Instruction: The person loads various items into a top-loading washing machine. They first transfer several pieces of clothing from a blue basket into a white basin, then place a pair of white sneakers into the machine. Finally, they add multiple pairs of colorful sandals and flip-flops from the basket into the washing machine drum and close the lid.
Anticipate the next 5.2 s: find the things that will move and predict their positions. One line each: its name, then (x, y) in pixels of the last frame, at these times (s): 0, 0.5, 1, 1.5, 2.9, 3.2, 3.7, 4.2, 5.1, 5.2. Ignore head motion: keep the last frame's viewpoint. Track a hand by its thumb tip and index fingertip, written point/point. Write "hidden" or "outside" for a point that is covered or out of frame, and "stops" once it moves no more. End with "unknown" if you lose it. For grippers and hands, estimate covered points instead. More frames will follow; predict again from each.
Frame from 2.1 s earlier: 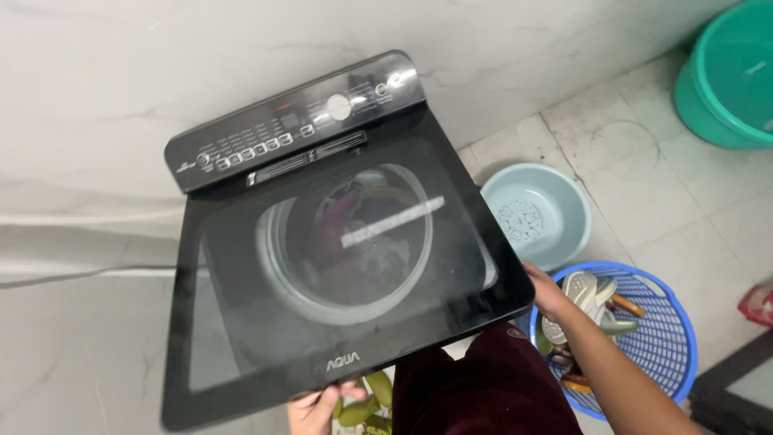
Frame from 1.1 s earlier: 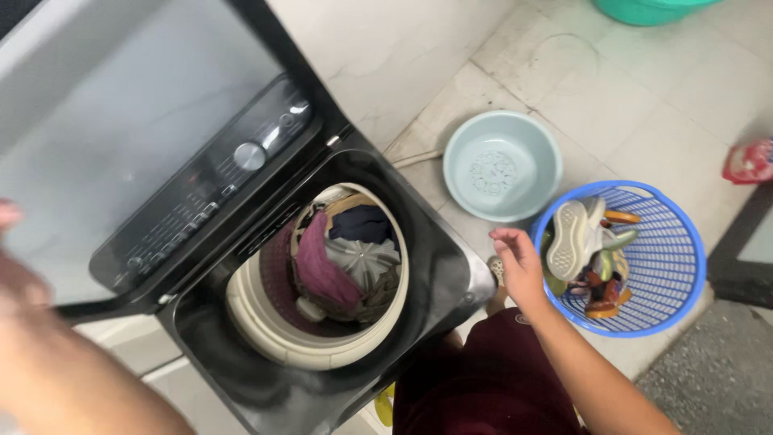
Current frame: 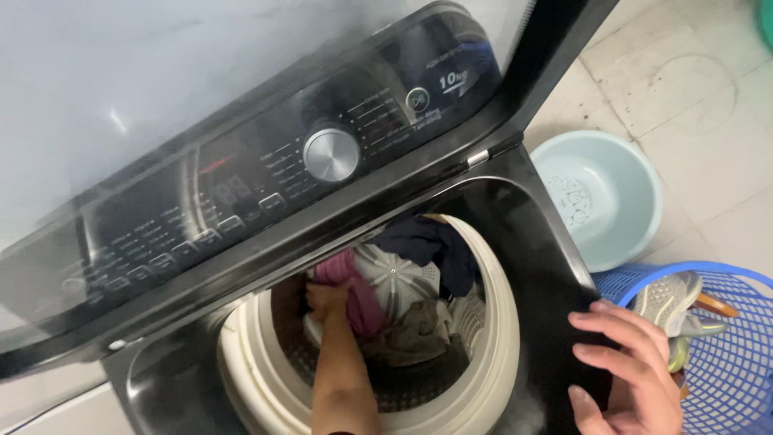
pink towel and plaid garment bundle: (365, 304) (371, 296) (395, 342) outside outside outside (554, 224) stops
navy, yellow and striped clothes bundle: (425, 244) (425, 244) (425, 244) (425, 244) (425, 244) (425, 244) (425, 244) (425, 244) (403, 268) (409, 264)
left hand: (352, 281)/(309, 285) (368, 285)/(341, 283) (376, 384)/(352, 354) unknown
right hand: (565, 374)/(583, 347) (562, 391)/(568, 363) outside/(499, 353) outside outside outside (693, 272)/outside (629, 362)/(623, 325) (601, 377)/(589, 347) (602, 379)/(592, 348)

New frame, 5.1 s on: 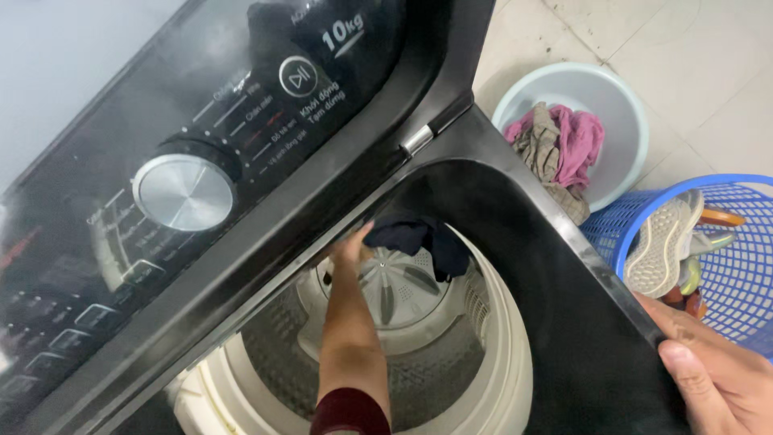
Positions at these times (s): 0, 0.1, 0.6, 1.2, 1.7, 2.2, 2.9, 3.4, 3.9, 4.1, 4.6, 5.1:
navy, yellow and striped clothes bundle: (405, 242) (410, 235) (427, 246) (398, 278) outside (610, 98) (584, 136) stops
white sneaker: (659, 248) (659, 248) (659, 248) (659, 248) (659, 248) (659, 248) (659, 248) (659, 248) (672, 241) (691, 250) outside outside
white sneaker: (690, 224) (690, 224) (690, 224) (690, 224) (690, 224) (690, 224) (690, 224) (690, 224) (680, 237) (719, 266) outside (770, 324)
left hand: (376, 223)/(348, 230) (392, 224)/(356, 230) (441, 221)/(399, 212) (392, 300)/(357, 272) outside outside (608, 236)/(593, 214) (653, 276)/(637, 265) (683, 267)/(634, 234) (696, 265)/(646, 236) outside outside/(451, 434)
right hand: (672, 342)/(646, 302) (673, 343)/(649, 303) (678, 348)/(652, 308) (644, 335)/(627, 292) (661, 334)/(660, 303) outside outside (714, 350)/(706, 338) (660, 260)/(648, 263) (707, 279)/(695, 274) outside outside

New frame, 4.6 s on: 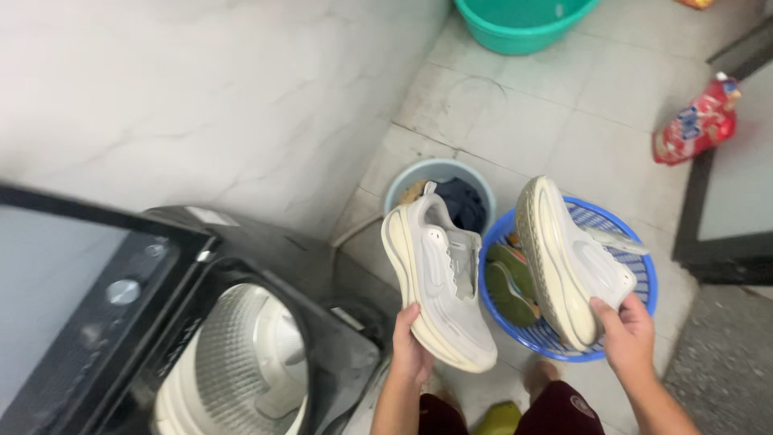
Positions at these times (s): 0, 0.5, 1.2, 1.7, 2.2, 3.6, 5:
white sneaker: (437, 280) (242, 395) (297, 337) (324, 298) (281, 316) stops
white sneaker: (574, 260) (345, 295) (282, 320) (312, 300) (269, 330) (350, 335) hidden
left hand: (412, 303)/(433, 283) outside/(224, 402) (292, 341)/(289, 352) (325, 297)/(323, 300) (278, 328)/(300, 328) (352, 360)/(331, 344) (323, 381)/(296, 361)
right hand: (595, 297)/(597, 277) (389, 311)/(387, 290) (331, 347)/(332, 318) (356, 326)/(359, 295) (318, 352)/(314, 332) (301, 354)/(291, 338) (416, 331)/(418, 317)

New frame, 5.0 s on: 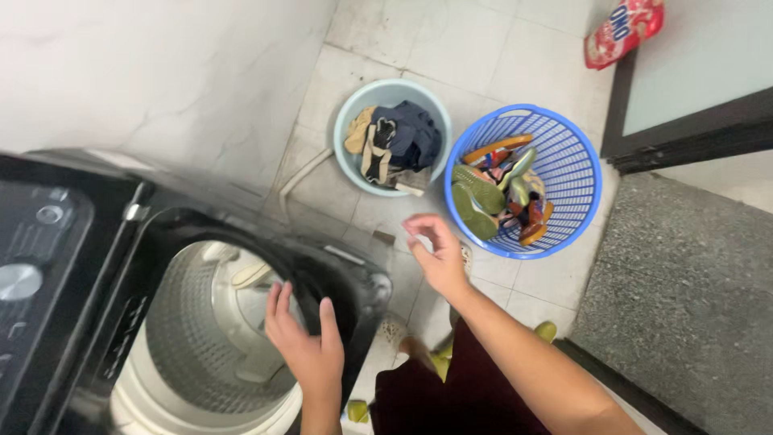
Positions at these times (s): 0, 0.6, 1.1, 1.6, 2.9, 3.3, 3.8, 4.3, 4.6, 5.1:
olive sneaker with blue swoosh: (473, 213) (473, 213) (459, 204) (487, 205) (405, 234) (193, 342) (250, 319) (273, 320) (279, 326) (282, 325)
left hand: (324, 302)/(291, 287) (438, 226)/(432, 218) (457, 202)/(435, 178) (471, 212)/(457, 199) (411, 326)/(349, 283) (253, 379)/(181, 371) (270, 319)/(258, 349) (282, 313)/(264, 340) (285, 317)/(263, 344) (296, 314)/(292, 345)
right hand: (408, 244)/(410, 229) (508, 250)/(520, 243) (529, 250)/(532, 242) (526, 254)/(528, 249) (434, 207)/(423, 176) (208, 361)/(191, 280) (263, 304)/(240, 282) (280, 303)/(262, 285) stops

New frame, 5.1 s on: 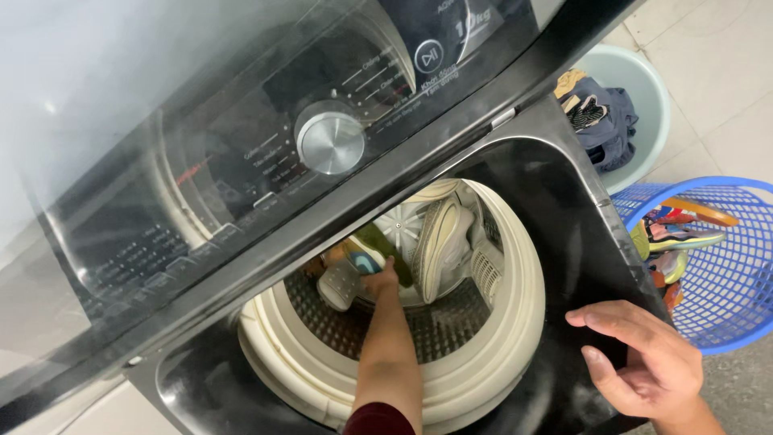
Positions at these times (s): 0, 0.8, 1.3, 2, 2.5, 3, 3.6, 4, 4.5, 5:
olive sneaker with blue swoosh: (366, 254) (356, 247) (366, 257) (360, 250) (394, 254) stops
olive sneaker with yellow swoosh: (634, 260) (634, 260) (634, 260) (634, 260) (634, 260) (634, 260) (634, 260) (610, 250) (704, 267) outside
pink sneaker with black swoosh: (684, 239) (684, 239) (684, 239) (684, 239) (684, 239) (684, 239) (684, 239) (677, 262) (651, 269) (687, 272)
left hand: (391, 256)/(360, 277) (371, 240)/(318, 237) (379, 253)/(341, 263) (377, 257)/(330, 246) (393, 253)/(385, 241) outside (633, 239)/(607, 234) (609, 224)/(571, 225) (664, 284)/(643, 257) (698, 283)/(672, 251)
right hand: (587, 342)/(594, 316) (582, 342)/(592, 317) (583, 338)/(593, 313) (582, 339)/(590, 317) (663, 366)/(674, 343) (689, 403)/(692, 390) (681, 348)/(680, 344) (675, 260)/(692, 273) (656, 266)/(669, 283) (669, 280)/(695, 278)

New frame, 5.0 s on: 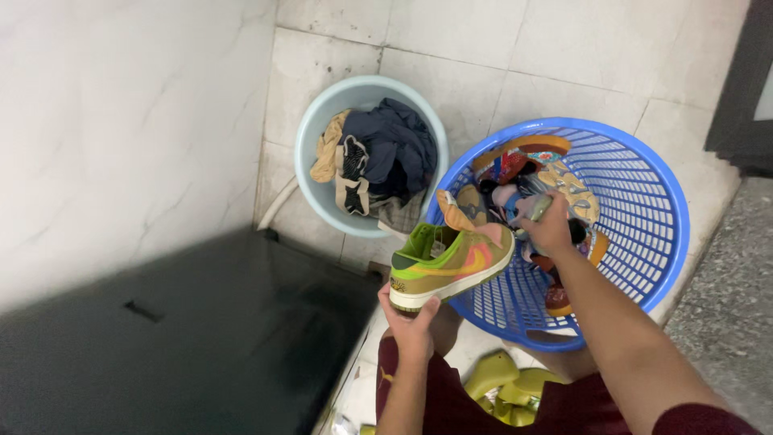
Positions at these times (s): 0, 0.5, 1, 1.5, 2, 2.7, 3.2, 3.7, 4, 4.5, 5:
olive sneaker with yellow swoosh: (452, 260) outside outside outside outside outside stops
pink sneaker with black swoosh: (522, 208) (576, 280) outside outside outside outside outside (289, 418) (310, 407) (309, 414) (301, 423)
left hand: (436, 301)/(401, 281) outside outside (219, 416)/(233, 396) (249, 409)/(260, 387) (265, 411)/(273, 401) outside (263, 418)/(289, 406) (280, 408)/(299, 403) (277, 418)/(262, 421) (288, 405)/(287, 391)
right hand: (521, 221)/(550, 192) (683, 331)/(673, 279) outside outside outside outside outside outside outside outside outside

